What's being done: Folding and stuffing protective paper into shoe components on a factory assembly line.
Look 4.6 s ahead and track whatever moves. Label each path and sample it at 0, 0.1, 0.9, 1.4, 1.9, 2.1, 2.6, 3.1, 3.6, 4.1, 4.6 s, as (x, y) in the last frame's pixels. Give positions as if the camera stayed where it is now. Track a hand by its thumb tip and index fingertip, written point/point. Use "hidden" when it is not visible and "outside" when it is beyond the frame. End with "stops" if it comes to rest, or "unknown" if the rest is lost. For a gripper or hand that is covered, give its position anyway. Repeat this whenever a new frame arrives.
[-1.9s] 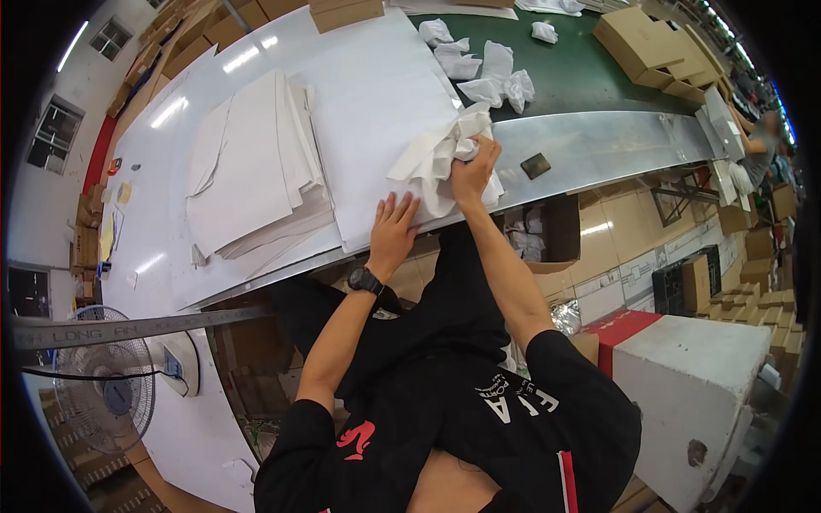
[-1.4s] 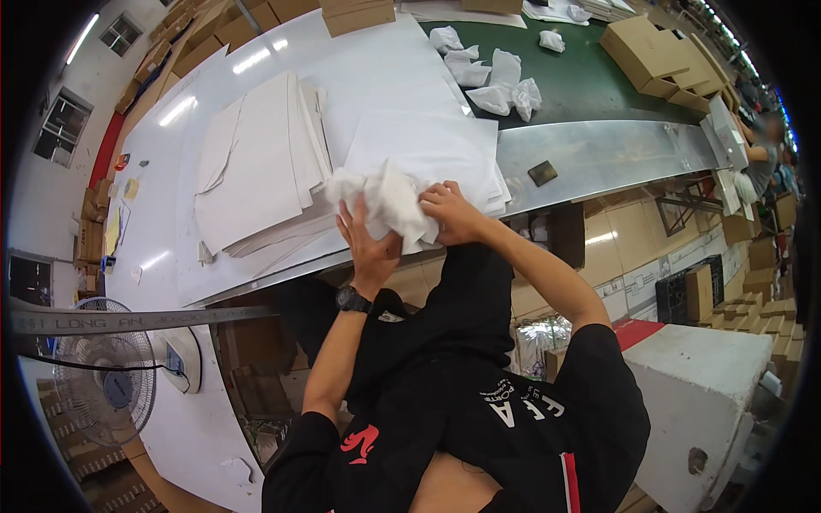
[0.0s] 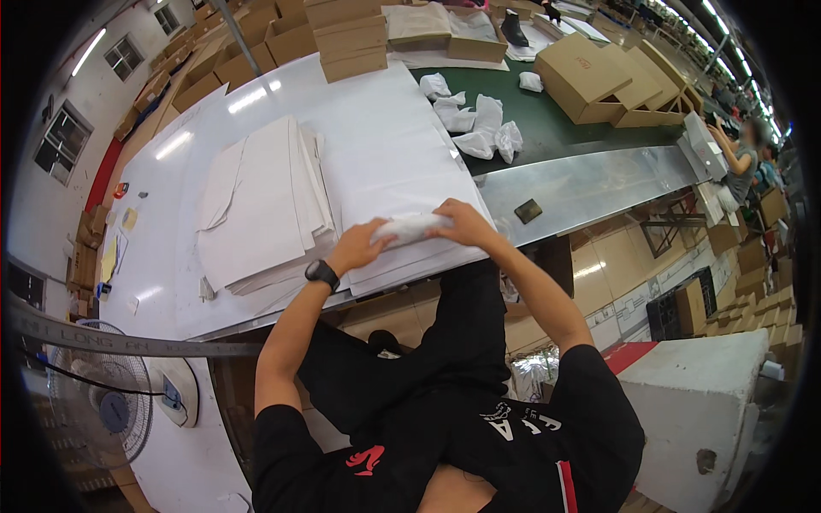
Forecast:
white tissue wrapping sheet: (409, 226) (401, 220) (396, 193) (396, 206) (404, 228) (402, 247) (410, 270) (390, 285) (390, 289) (370, 261) (466, 122)
left hand: (393, 241)/(385, 229) (385, 225)/(378, 218) (383, 195)/(366, 197) (399, 218)/(386, 188) (401, 228)/(365, 217) (399, 245)/(361, 232) (425, 288)/(384, 232) (324, 253)/(369, 257) (343, 232)/(394, 204) (328, 232)/(355, 232) (286, 194)/(271, 184)
right hand: (428, 233)/(433, 213) (418, 220)/(428, 208) (402, 193)/(420, 179) (398, 185)/(423, 171) (431, 231)/(418, 201) (434, 251)/(418, 217) (448, 218)/(427, 224) (421, 231)/(399, 236) (405, 255)/(376, 209) (382, 285)/(381, 245) (431, 169)/(446, 151)

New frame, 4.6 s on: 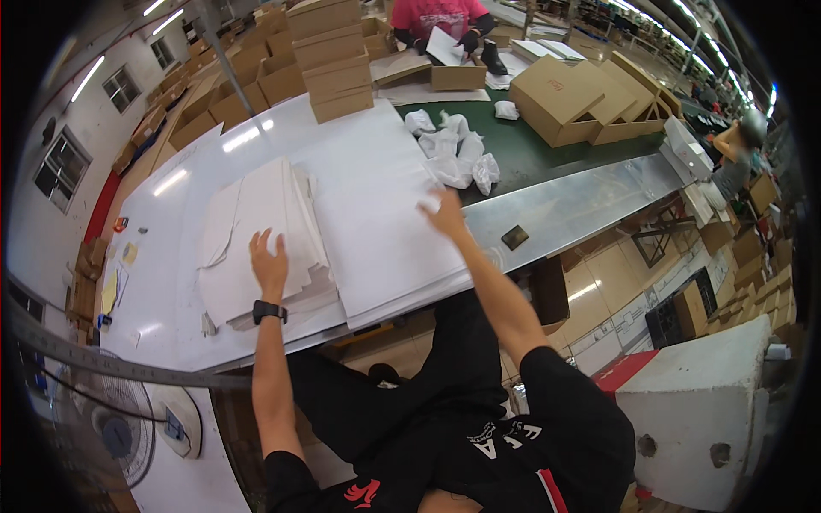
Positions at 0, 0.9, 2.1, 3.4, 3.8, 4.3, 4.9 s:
off-white stuffing paper: (253, 237) (257, 228) (234, 256) (305, 291) (407, 238) (403, 246) (397, 290)
left hand: (281, 237)/(267, 228) (270, 251)/(261, 246) (276, 260)/(270, 264) (282, 248)/(278, 235) (387, 284)/(376, 271) (406, 311)/(399, 281) (393, 324)/(398, 314)
right hand: (416, 208)/(429, 189) (406, 245)/(411, 232) (409, 240)/(413, 227) (316, 308)/(300, 237) (413, 219)/(422, 204) (414, 242)/(430, 223) (409, 304)/(404, 279)

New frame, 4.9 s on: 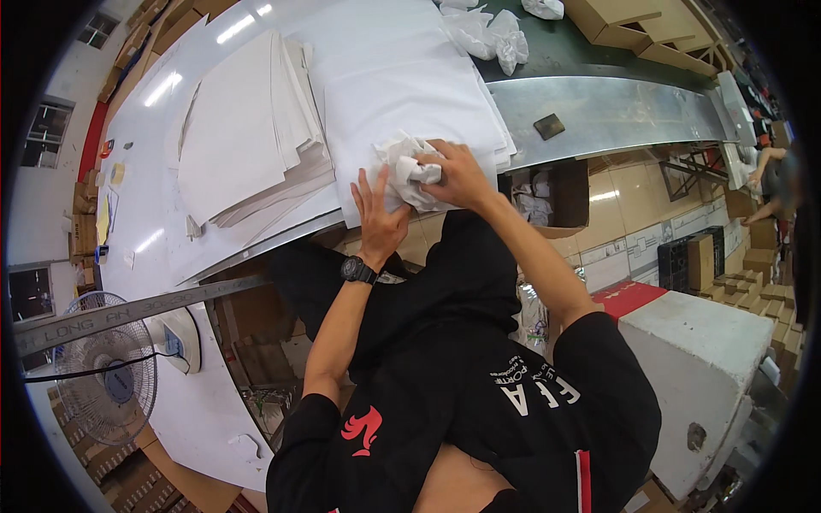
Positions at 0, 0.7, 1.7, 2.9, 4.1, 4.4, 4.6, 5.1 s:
white tissue wrapping sheet: (410, 122) (407, 134) (407, 137) (390, 115) (406, 146) (388, 165) (392, 177) (397, 183)
left hand: (401, 206)/(409, 196) (402, 132)/(398, 137) (397, 147)/(384, 131) (396, 123)/(389, 105) (408, 148)/(396, 123) (336, 130)/(370, 142) (332, 121)/(380, 160) (342, 114)/(416, 108)
right hand: (423, 184)/(418, 155) (407, 172)/(407, 140) (416, 145)/(416, 120) (394, 102)/(399, 84) (447, 94)/(437, 94) (418, 110)/(410, 112) (413, 110)/(393, 118) (407, 121)/(401, 92)

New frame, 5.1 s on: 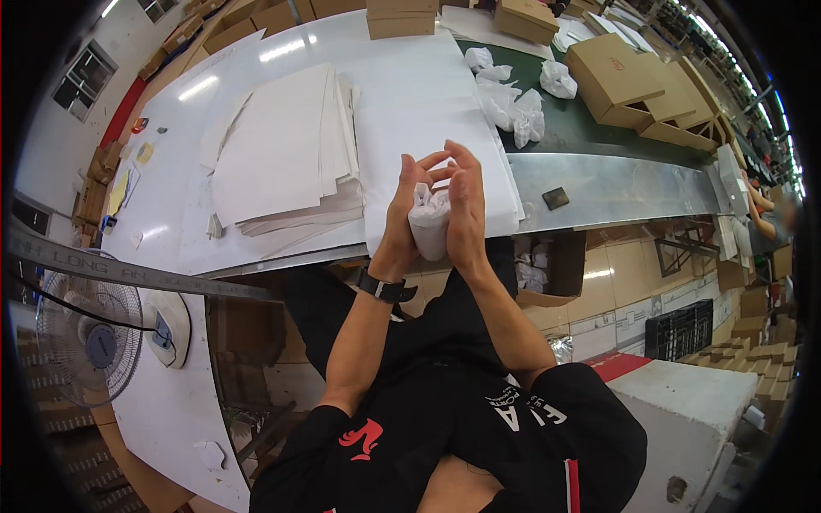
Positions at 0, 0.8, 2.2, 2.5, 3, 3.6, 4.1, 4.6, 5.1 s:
white tissue wrapping sheet: (430, 223) (497, 80) (500, 90) (500, 90) (500, 90) hidden hidden hidden hidden
off-white stuffing paper: (272, 147) (272, 147) (269, 127) (270, 130) (298, 121) (413, 175) (468, 156) (475, 151) (427, 197)
left hand: (396, 155)/(454, 164) (353, 141)/(341, 135) (299, 144)/(293, 138) (289, 144)/(283, 139) (259, 105)/(260, 106) (384, 156)/(388, 145) (432, 203)/(428, 193) (436, 245)/(443, 225) (434, 246)/(430, 242)
right hand: (450, 173)/(446, 148) (471, 102)/(496, 90) (445, 180)/(456, 164) (444, 180)/(456, 165) (446, 182)/(460, 166) (392, 213)/(406, 149) (456, 179)/(474, 149) (465, 177)/(491, 153) (449, 231)/(441, 208)

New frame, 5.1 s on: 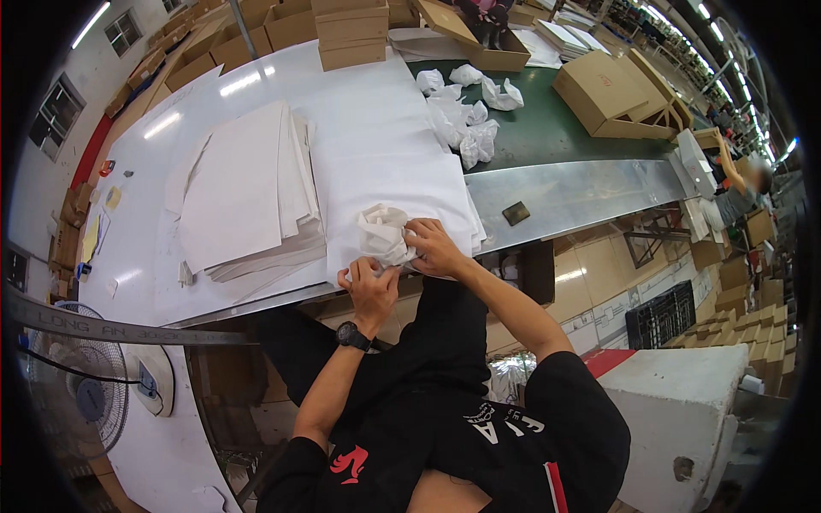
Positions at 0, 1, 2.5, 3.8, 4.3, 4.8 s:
off-white stuffing paper: (385, 233) (398, 219) hidden hidden hidden hidden
white tissue wrapping sheet: (400, 205) (398, 208) (397, 209) (375, 203) (395, 219) (399, 244)
left hand: (399, 277)/(395, 274) (388, 238)/(392, 216) (389, 228)/(385, 199) (387, 210)/(352, 178) (388, 223)/(352, 193) (383, 246)/(370, 233)
right hand: (413, 261)/(402, 239) (411, 239)/(404, 212) (408, 224)/(409, 199) (383, 185)/(385, 182) (429, 224)/(409, 205) (423, 219)/(426, 218)

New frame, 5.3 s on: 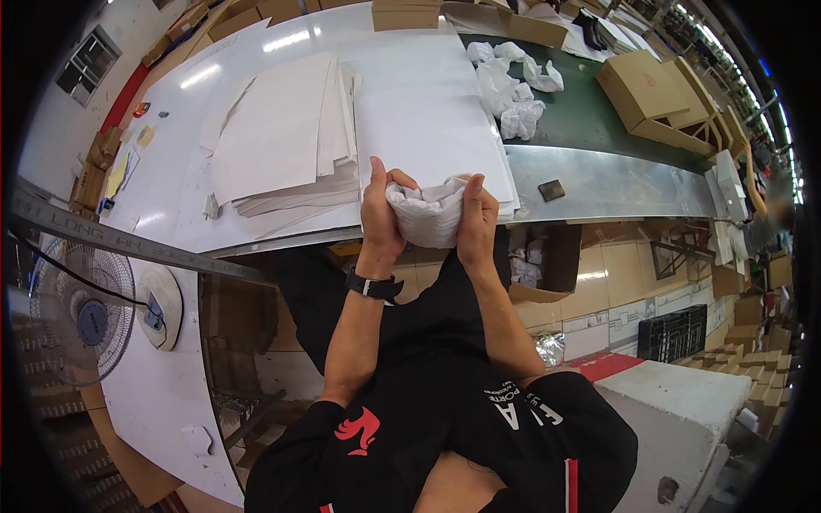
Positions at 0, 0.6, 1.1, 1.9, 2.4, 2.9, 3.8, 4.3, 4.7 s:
off-white stuffing paper: hidden (276, 132) (276, 132) (272, 128) (229, 61) (263, 111) (305, 133) (298, 126) (276, 121)
left hand: (371, 159)/(409, 193) (391, 162)/(432, 157) (379, 171)/(414, 193) (294, 135)/(288, 130) (255, 89)/(246, 81) (279, 123)/(275, 127) (319, 164)/(317, 160) (318, 152)/(313, 141) (304, 129)/(299, 124)
right hand: (473, 177)/(451, 201) (436, 184)/(434, 161) (418, 222)/(426, 197) (441, 161)/(455, 148) stops

